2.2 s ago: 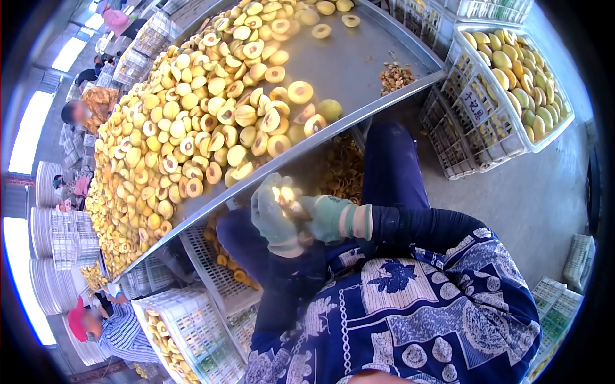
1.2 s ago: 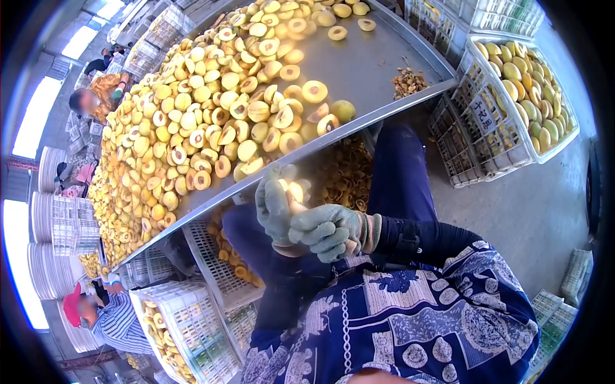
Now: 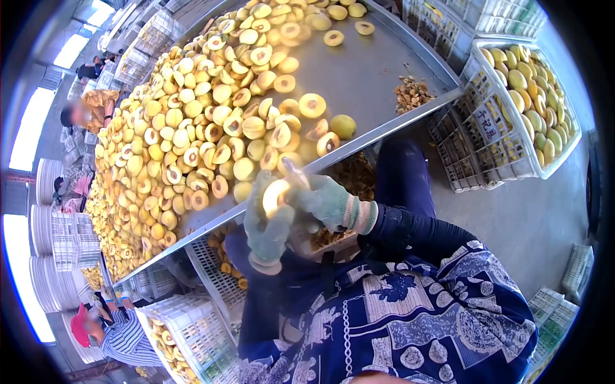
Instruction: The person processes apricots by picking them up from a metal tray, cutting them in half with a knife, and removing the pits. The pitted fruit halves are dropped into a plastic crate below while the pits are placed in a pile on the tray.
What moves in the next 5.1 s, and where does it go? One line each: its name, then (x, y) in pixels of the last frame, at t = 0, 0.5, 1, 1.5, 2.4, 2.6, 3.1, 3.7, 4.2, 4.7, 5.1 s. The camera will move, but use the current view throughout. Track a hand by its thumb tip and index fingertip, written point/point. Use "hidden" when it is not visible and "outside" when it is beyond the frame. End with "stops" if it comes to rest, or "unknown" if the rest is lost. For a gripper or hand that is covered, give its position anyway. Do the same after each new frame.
small pitting knife: (298, 178) (307, 215) (304, 232) (305, 229) (316, 242) (313, 243) (315, 222) (317, 196) (292, 210) (304, 218) (310, 231)
yellow apricot half: (276, 197) (285, 211) (287, 221) (292, 222) (300, 228) (300, 223) (226, 240) hidden hidden hidden hidden
yellow apricot half: (243, 191) (243, 191) (243, 191) (243, 191) (243, 191) (243, 191) (243, 191) (241, 186) (253, 201) (287, 213) (294, 218)
left hand: (278, 204)/(267, 172) (261, 211)/(278, 183) (263, 223)/(266, 198) (272, 217)/(280, 199) (287, 214)/(297, 199) (282, 214)/(292, 196) (216, 229)/(207, 221) (250, 184)/(237, 185) (228, 191)/(256, 173) (261, 200)/(275, 183) (270, 202)/(286, 189)
right hand: (288, 191)/(286, 195) (305, 230)/(310, 213) (301, 249)/(293, 223) (307, 248)/(301, 243) (321, 263)/(328, 266) (314, 256)/(318, 271) (316, 231)/(315, 247) (313, 207)/(320, 211) (290, 222)/(294, 213) (307, 231)/(307, 220) (312, 252)/(315, 258)

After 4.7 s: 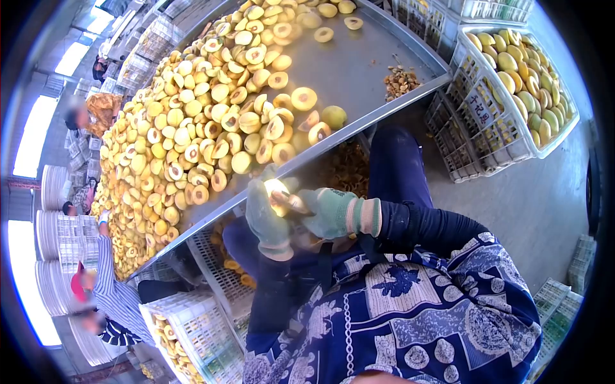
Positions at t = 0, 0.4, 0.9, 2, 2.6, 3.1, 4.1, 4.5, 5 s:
small pitting knife: (295, 204) (300, 214) (294, 224) (309, 150) (291, 206) (287, 221) (307, 202) (308, 191) (284, 196)
yellow apricot half: (277, 196) (283, 201) (269, 208) hidden hidden hidden hidden hidden hidden
yellow apricot half: (264, 151) (264, 151) (264, 151) (267, 168) (268, 202) (271, 210) hidden hidden hidden
yellow apricot half: (241, 162) (241, 162) (241, 162) (241, 162) (241, 162) (241, 162) (241, 162) (241, 159) (265, 194)
left hand: (252, 185)/(268, 170) (261, 186)/(278, 176) (265, 199)/(253, 180) (277, 174)/(250, 145) (239, 199)/(255, 172) (239, 201)/(254, 179) (203, 217)/(200, 215) (249, 156)/(231, 147) (238, 186)/(259, 167)
right hand: (297, 215)/(299, 206) (302, 234)/(305, 241) (302, 229)/(299, 251) (295, 159)/(299, 174) (288, 218)/(289, 202) (291, 240)/(290, 228) (309, 218)/(314, 222) (306, 205)/(312, 210) (284, 209)/(284, 195)

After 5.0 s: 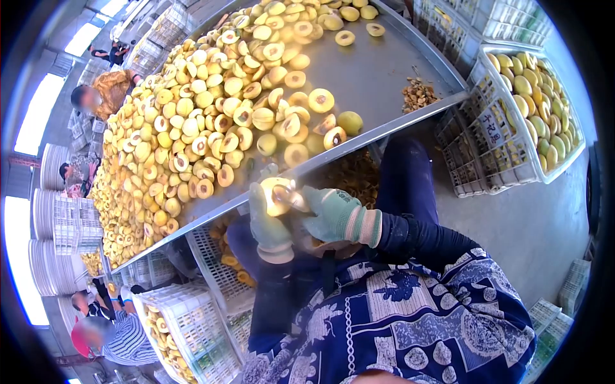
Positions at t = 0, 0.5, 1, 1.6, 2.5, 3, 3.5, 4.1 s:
small pitting knife: (297, 200) (302, 221) (306, 226) (307, 224) (314, 235) (315, 204) (309, 192) (292, 195)
yellow apricot half: (278, 196) (286, 217) (293, 215) (299, 215) (306, 218) (206, 228) hidden hidden
yellow apricot half: (225, 176) (225, 176) (225, 176) (225, 176) (225, 176) (225, 176) (222, 175) (267, 204)
left hand: (251, 185)/(273, 168) (271, 216)/(268, 191) (277, 212)/(276, 193) (279, 204)/(283, 188) (293, 207)/(294, 189) (210, 217)/(203, 217) (227, 163)/(220, 171) (241, 186)/(271, 169)
right hand: (297, 213)/(297, 199) (301, 237)/(295, 212) (305, 245)/(295, 229) (308, 221)/(301, 223) (315, 243)/(321, 261) (316, 212)/(313, 227) (304, 203)/(306, 213) (280, 204)/(279, 198)

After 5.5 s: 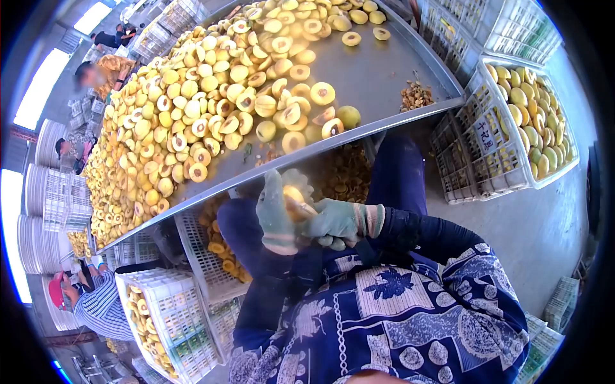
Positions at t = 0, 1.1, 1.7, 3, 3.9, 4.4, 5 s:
small pitting knife: (306, 209) (288, 218) (310, 181) (277, 184) (292, 199) (295, 198) (291, 214)
yellow apricot half: (233, 140) hidden hidden (241, 173) (275, 187) (274, 189) (277, 202)
left hand: (269, 172)/(295, 173) (262, 185)/(276, 176) (209, 198)/(201, 195) (211, 165)/(237, 147) (261, 185)/(263, 173) (254, 189)/(259, 172) (257, 188)/(269, 178)
right hand: (304, 233)/(313, 237) (292, 222)/(297, 241) (305, 190)/(306, 197) (271, 195)/(275, 194) (291, 218)/(282, 194) (288, 217)/(281, 204) (291, 232)/(294, 233)

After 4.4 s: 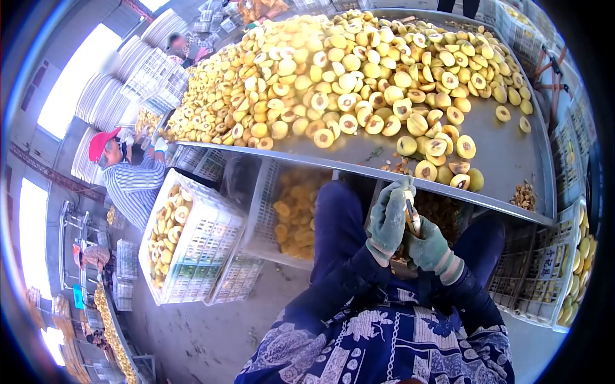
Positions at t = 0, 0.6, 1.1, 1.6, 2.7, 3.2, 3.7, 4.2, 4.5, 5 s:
small pitting knife: (413, 219) (407, 231) (411, 237) (425, 220) (433, 210) (421, 227) (423, 229) (416, 230) (420, 232) (415, 235)
yellow apricot half: (407, 202) (399, 213) (412, 215) hidden hidden hidden hidden hidden hidden hidden
yellow apricot half: hidden hidden hidden hidden (418, 201) (418, 212) (419, 217) (418, 219) (417, 221) (416, 224)
left hand: (395, 191)/(404, 180) (394, 192)/(403, 190) (408, 195)/(413, 190) (329, 171)/(323, 163) (408, 194)/(417, 188) (403, 188)/(424, 183) (413, 189)/(430, 191) (412, 190)/(425, 194) (418, 192)/(425, 199) (416, 203)/(424, 193)
right hand: (399, 231)/(397, 217) (399, 245)/(398, 247) (410, 247)/(404, 262) (418, 229)/(411, 240) (417, 219)/(412, 217) (412, 236)/(418, 213) (412, 242)/(411, 227) (412, 245)/(415, 233) (417, 248)/(420, 238) (409, 241)/(403, 244)

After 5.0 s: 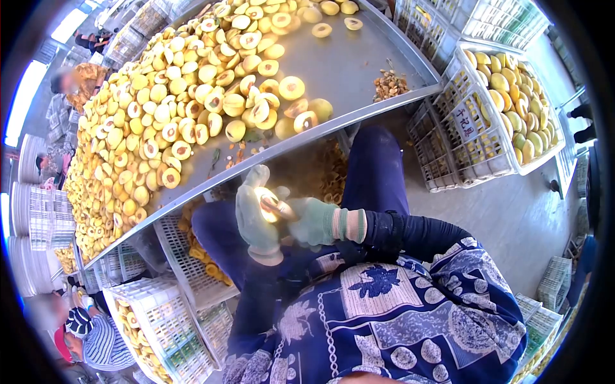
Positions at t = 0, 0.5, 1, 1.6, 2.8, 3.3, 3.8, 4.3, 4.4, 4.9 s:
small pitting knife: (283, 209) (285, 209) (288, 214) (286, 202) (289, 178) (292, 180) (300, 177) (306, 190) (301, 195) (294, 194)
yellow apricot half: (267, 204) (270, 201) (274, 205) (280, 188) hidden hidden hidden hidden hidden hidden
yellow apricot half: hidden hidden hidden hidden (223, 137) (278, 168) (299, 172) (292, 176) (288, 181) (287, 177)
left hand: (246, 190)/(258, 170) (248, 181)/(270, 171) (255, 188)/(271, 175) (259, 172)/(277, 159) (221, 131)/(226, 124) (266, 155)/(280, 144) (314, 140)/(324, 133) (273, 159)/(292, 148) (262, 162)/(284, 150) (266, 164)/(274, 147)
right hand: (278, 221)/(279, 224) (283, 230)/(284, 229) (286, 229)/(293, 235) (290, 216)/(292, 232) (283, 193)/(288, 203) (283, 186)/(278, 180) (298, 174)/(291, 174) (294, 194)/(298, 202) (293, 207)/(292, 211) (298, 205)/(296, 226)

